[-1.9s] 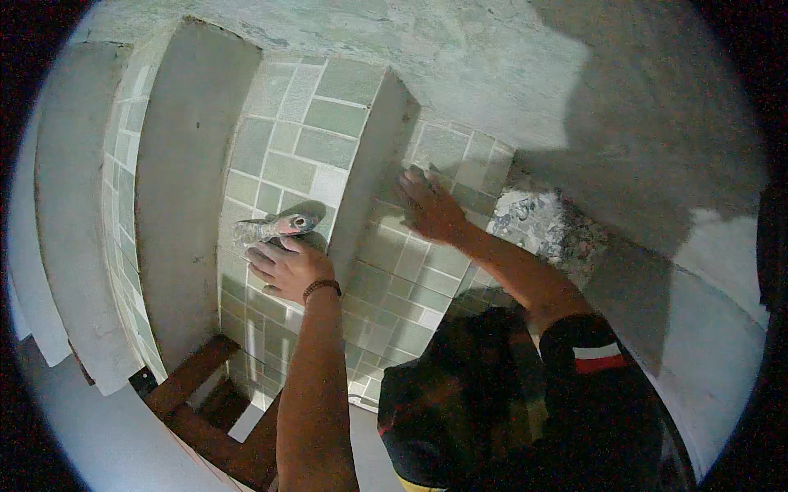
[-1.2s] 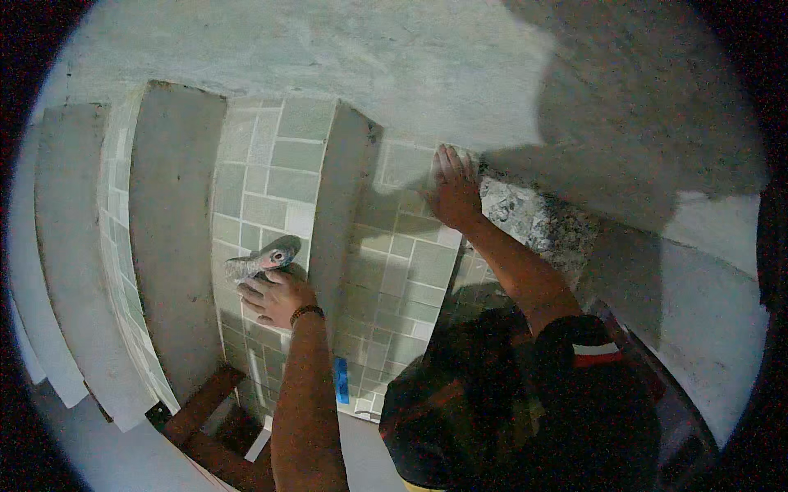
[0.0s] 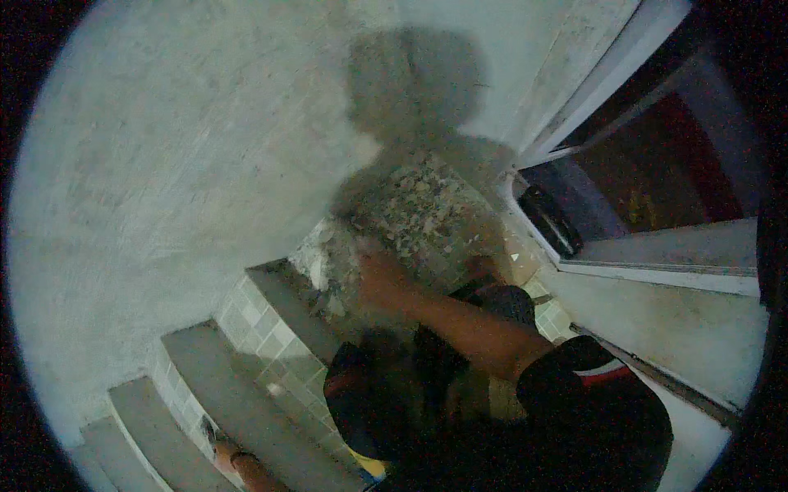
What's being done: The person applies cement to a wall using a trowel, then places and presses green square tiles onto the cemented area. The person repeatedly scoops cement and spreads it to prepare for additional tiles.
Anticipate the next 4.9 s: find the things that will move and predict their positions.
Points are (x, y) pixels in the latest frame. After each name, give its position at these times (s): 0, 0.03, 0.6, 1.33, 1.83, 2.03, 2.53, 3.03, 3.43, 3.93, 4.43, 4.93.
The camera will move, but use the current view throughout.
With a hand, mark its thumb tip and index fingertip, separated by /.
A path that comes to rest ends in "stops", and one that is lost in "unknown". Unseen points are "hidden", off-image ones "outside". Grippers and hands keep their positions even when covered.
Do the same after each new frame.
metal putty knife with dark handle: (211, 432) (211, 432) (193, 417) (391, 219) (405, 212) (405, 216) (397, 223) (396, 221) (387, 227) (399, 233) (390, 250) (347, 229)
pile of plaster flakes: (323, 261) (323, 261) (323, 261) (323, 261) (323, 261) (323, 261) (323, 261) (323, 261) (322, 259) (324, 248) (312, 238) (314, 233)
left hand: (217, 408)/(206, 405) (216, 410)/(205, 406) (201, 416)/(188, 412) (360, 257)/(335, 247) (381, 309)/(360, 327) (391, 304)/(366, 320) unknown
right hand: (360, 283)/(359, 245) (360, 282)/(360, 245) (372, 251)/(374, 222) (395, 225)/(412, 203) (420, 215)/(426, 206) (413, 218)/(421, 208) (406, 221)/(415, 215) (411, 221)/(417, 214) (400, 224)/(406, 216) (412, 235)/(419, 225) (390, 249)/(400, 240) (342, 242)/(353, 228)

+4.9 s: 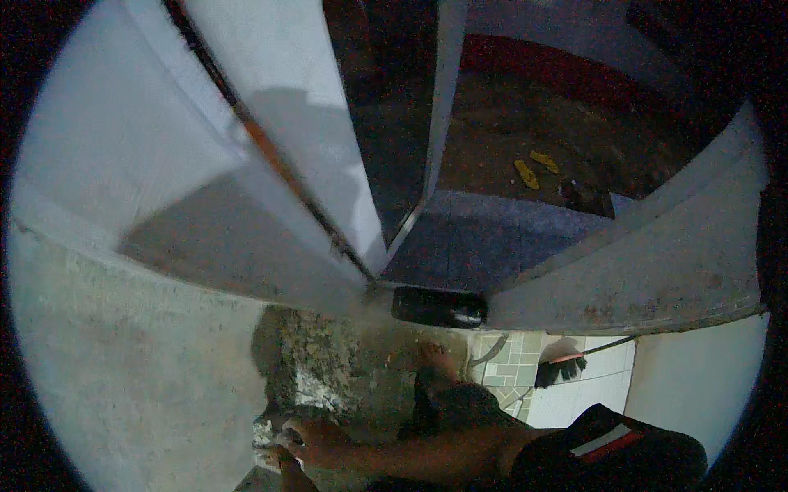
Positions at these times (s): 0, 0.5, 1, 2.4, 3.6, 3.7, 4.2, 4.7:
metal putty knife with dark handle: (278, 435) hidden hidden hidden (280, 441) (289, 426) (315, 395) (315, 389)
pile of plaster flakes: (264, 437) hidden hidden hidden hidden (284, 411) (310, 407) (310, 407)
left hand: (280, 413)/(254, 419) (295, 412)/(270, 408) (290, 400)/(271, 398) (292, 398)/(276, 402) (285, 428)/(275, 427) (285, 419)/(276, 418) (310, 430)/(303, 444) (332, 436)/(329, 454)

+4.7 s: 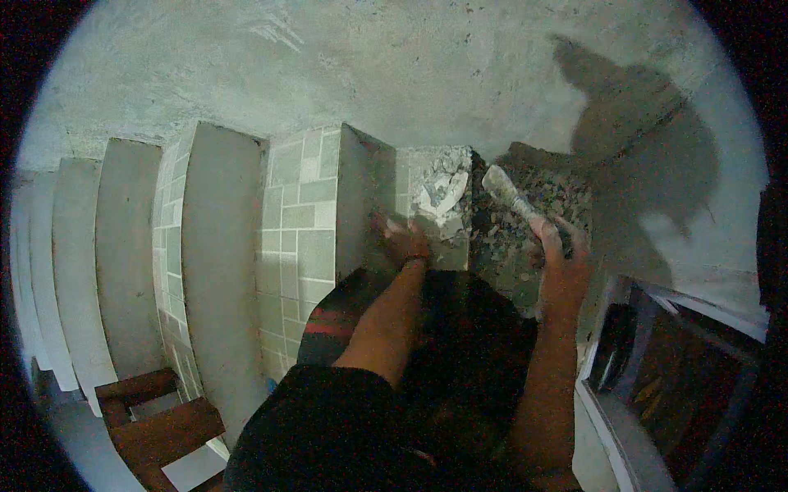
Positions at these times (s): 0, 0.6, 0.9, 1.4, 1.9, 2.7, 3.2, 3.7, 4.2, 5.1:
metal putty knife with dark handle: (524, 209) (515, 209) (523, 216) (532, 199) (528, 202) (491, 197) (497, 200) (503, 215) (500, 207) (516, 197)
pile of plaster flakes: (441, 187) (441, 187) (452, 171) (445, 174) (445, 174) (445, 174) (445, 174) (461, 167) (521, 173) (521, 173)
left hand: (410, 216)/(383, 214) (456, 238)/(422, 222) (459, 199)/(429, 185) (457, 310)/(444, 298) (403, 213)/(371, 203) (418, 195)/(393, 180) (424, 186)/(396, 168) (435, 154)/(405, 143) (481, 156)/(454, 137) (433, 172)/(405, 153)
right hand: (547, 226)/(552, 221) (541, 224)/(548, 216) (547, 231)/(554, 226) (549, 209)/(555, 206) (550, 218)/(551, 215) (513, 205)/(520, 203) (519, 209)/(527, 208) (522, 230)/(527, 227) (516, 223)/(521, 220) (535, 216)/(541, 213)

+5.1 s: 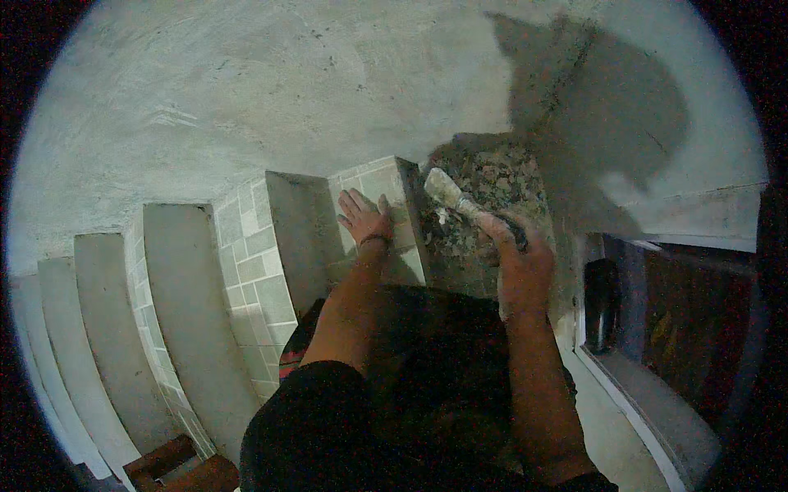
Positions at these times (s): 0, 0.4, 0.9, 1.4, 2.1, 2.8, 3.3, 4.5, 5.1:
metal putty knife with dark handle: (469, 209) (470, 206) (492, 201) (469, 190) (427, 145) (441, 161) hidden (487, 206) (566, 242)
left hand: (386, 195)/(354, 183) (399, 181)/(369, 168) (444, 251)/(444, 225) (442, 200)/(432, 190) (367, 107)/(354, 86) outside unknown
right hand: (492, 225)/(500, 216) (494, 223)/(499, 213) (515, 215)/(520, 213) (482, 203)/(495, 199) (435, 163)/(439, 157) (468, 163)/(462, 160) (494, 212)/(484, 204) (479, 230)/(481, 214) (570, 262)/(562, 250)

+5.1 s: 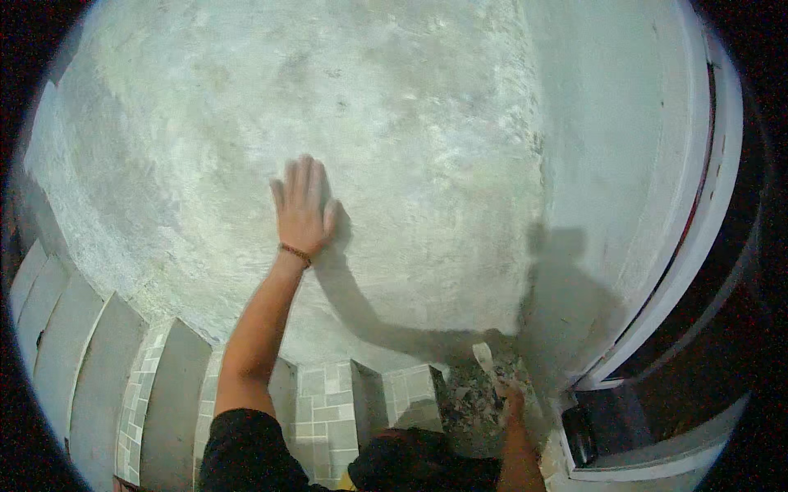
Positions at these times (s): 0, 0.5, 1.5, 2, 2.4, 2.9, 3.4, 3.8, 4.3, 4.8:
metal putty knife with dark handle: (492, 374) (467, 394) (487, 266) (432, 185) (414, 163) (413, 186) (456, 237) (484, 238) (503, 196) (504, 191)
left hand: (338, 205)/(321, 168) (334, 159)/(327, 117) unknown
right hand: (499, 385)/(494, 382) (471, 412)/(477, 405) (485, 298)/(500, 269) (430, 222)/(436, 197) (413, 202)/(420, 175) (417, 212)/(422, 182) (447, 259)/(460, 243) (468, 262)/(487, 238) (488, 227)/(506, 200) (491, 221)/(506, 194)

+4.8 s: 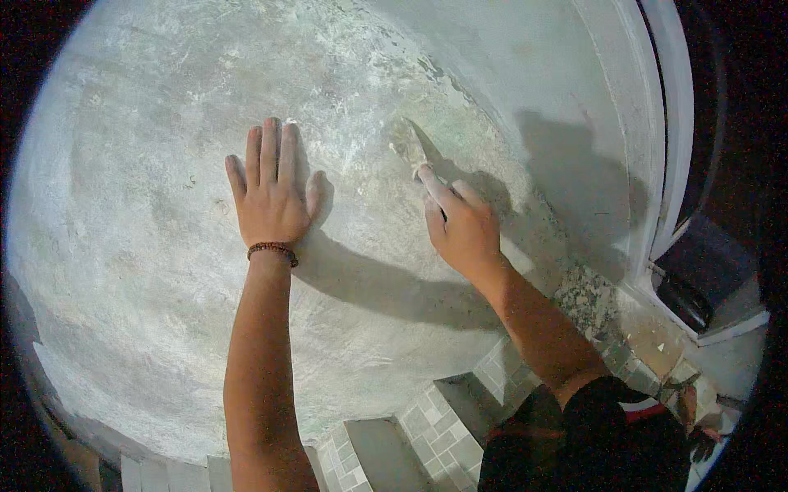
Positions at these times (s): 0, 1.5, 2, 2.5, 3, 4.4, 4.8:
metal putty knife with dark handle: (420, 166) (458, 125) (455, 139) (450, 121) (441, 123) (468, 120) (464, 150)
right hand: (431, 204)/(425, 166) (463, 153)/(463, 131) (459, 166)/(459, 144) (442, 160)/(448, 136) (433, 155)/(444, 129) (482, 148)/(480, 133) (472, 168)/(471, 150)

